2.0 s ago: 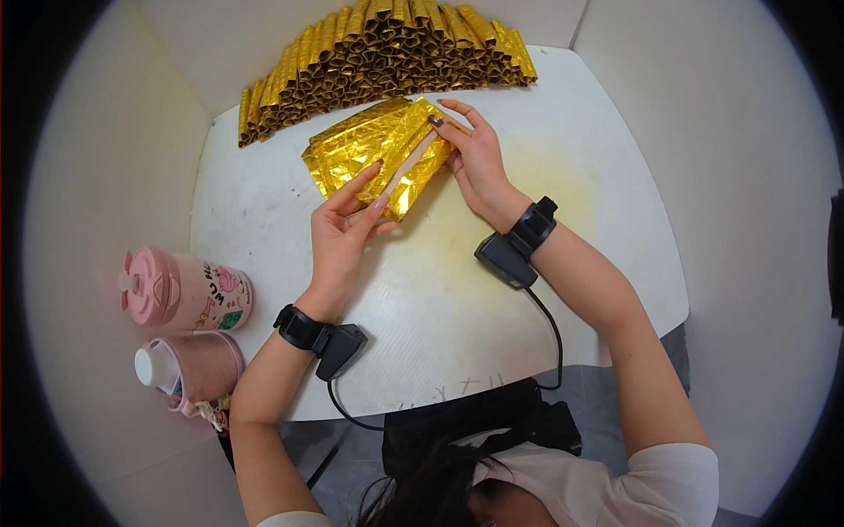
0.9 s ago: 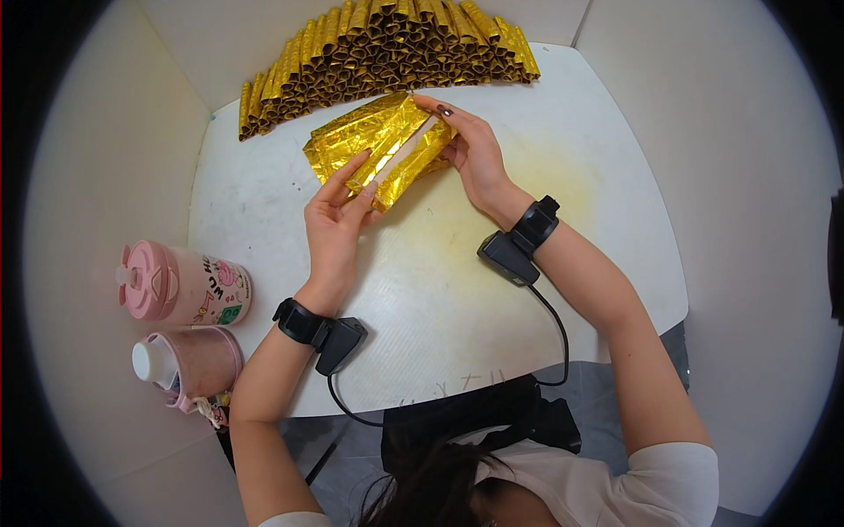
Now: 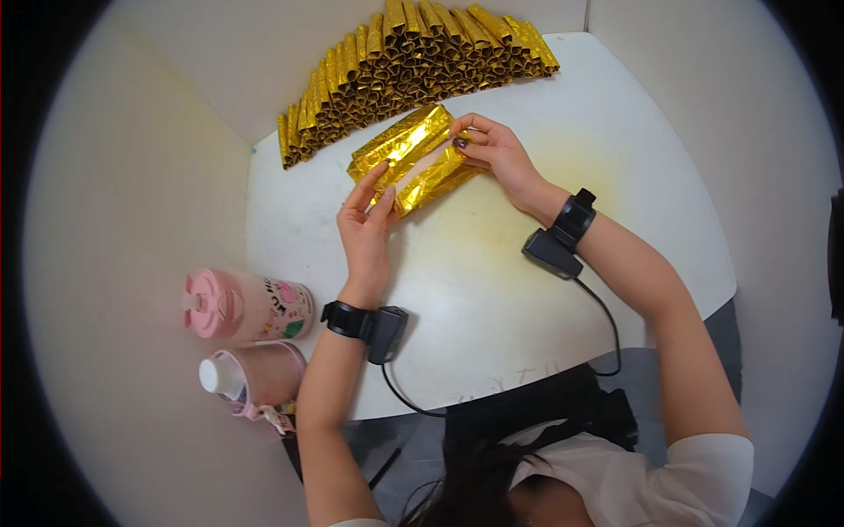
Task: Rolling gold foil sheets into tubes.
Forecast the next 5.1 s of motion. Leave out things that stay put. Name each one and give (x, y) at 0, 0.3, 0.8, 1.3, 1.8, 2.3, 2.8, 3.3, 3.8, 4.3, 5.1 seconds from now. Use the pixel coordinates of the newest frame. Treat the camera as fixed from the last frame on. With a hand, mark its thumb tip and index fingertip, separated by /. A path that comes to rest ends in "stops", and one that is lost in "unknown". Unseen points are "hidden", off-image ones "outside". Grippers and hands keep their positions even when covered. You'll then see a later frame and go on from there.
folded gold foil sheet: (425, 167) (414, 168) (409, 172) (405, 174) (400, 176) (405, 180) (413, 184) (415, 191) (418, 187) (420, 185) (409, 163)
left hand: (394, 190)/(385, 165) (371, 187)/(373, 166) (369, 187)/(354, 169) (360, 187)/(357, 167) (354, 189)/(344, 167) (352, 185)/(354, 172) (363, 189)/(371, 186) (357, 191)/(361, 181) (355, 191)/(363, 182) (367, 190)/(368, 175) (361, 187)/(352, 169)
right hand: (460, 145)/(450, 132) (454, 150)/(441, 141) (455, 159)/(447, 139) (450, 170)/(432, 138) (450, 188)/(428, 141) (452, 156)/(437, 144) (459, 153)/(444, 145) (464, 155)/(447, 158) (459, 156)/(440, 151) (455, 154)/(460, 145) (454, 141)/(444, 122)

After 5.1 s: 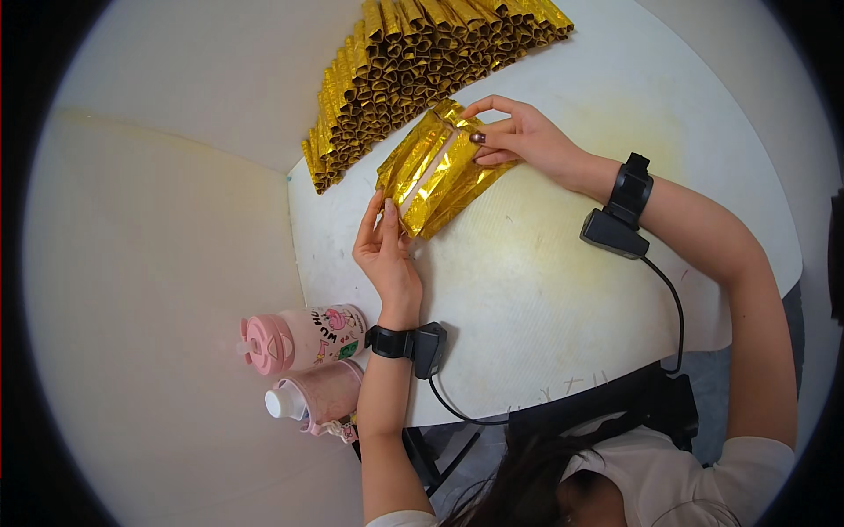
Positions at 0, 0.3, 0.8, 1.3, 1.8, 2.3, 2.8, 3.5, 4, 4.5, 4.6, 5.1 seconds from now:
folded gold foil sheet: (434, 171) (438, 168) (442, 164) (475, 230) (484, 242) (517, 258) (459, 167) (472, 164) (468, 163) (479, 160) stops
left hand: (391, 206)/(380, 188) (411, 213)/(391, 193) (428, 215)/(403, 195) (412, 207)/(417, 189) (430, 213)/(432, 201) (464, 245)/(469, 222) (425, 209)/(403, 176) (445, 210)/(411, 174) (443, 210)/(411, 177) (465, 209)/(426, 176) (470, 210)/(431, 177) (469, 199)/(439, 172)
right hand: (474, 139)/(461, 118) (488, 124)/(477, 117) (492, 117)/(468, 107) (476, 161)/(465, 161) (475, 178)/(464, 172) (485, 204)/(470, 188) (518, 68)/(481, 82) (498, 95)/(452, 110) (494, 110)/(458, 117) (508, 108)/(472, 94) (509, 105)/(485, 94) (504, 105)/(506, 104)

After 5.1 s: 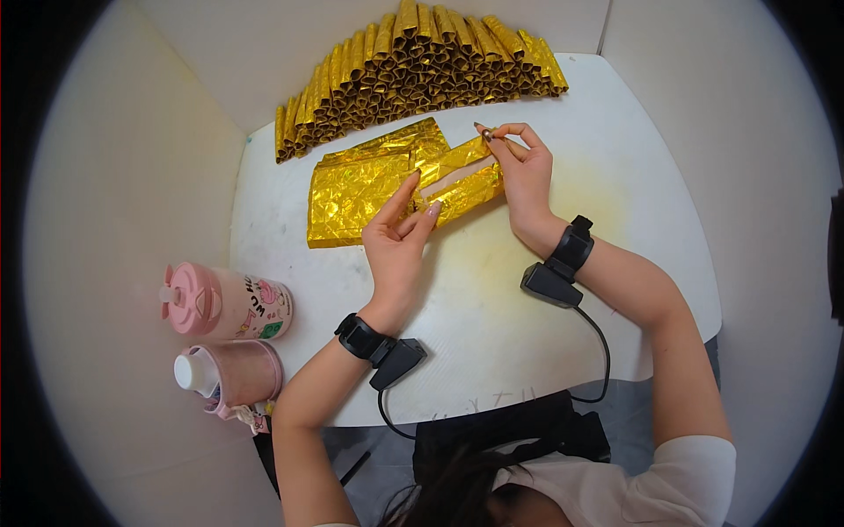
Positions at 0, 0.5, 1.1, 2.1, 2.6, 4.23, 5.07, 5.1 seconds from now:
folded gold foil sheet: (458, 179) (429, 168) (412, 177) (415, 188) (418, 190) (414, 187) (419, 196) (419, 196)
left hand: (436, 207)/(413, 175) (383, 182)/(375, 160) (361, 180)/(344, 175) (361, 181)/(361, 171) (362, 185)/(366, 173) (368, 192)/(370, 172) (373, 198)/(377, 185) (374, 200)/(377, 185)
right hand: (494, 135)/(494, 135) (479, 145)/(458, 126) (457, 163)/(449, 148) (471, 165)/(454, 161) (469, 164)/(454, 160) (465, 171)/(448, 156) (468, 179)/(453, 165) (468, 182)/(453, 168)

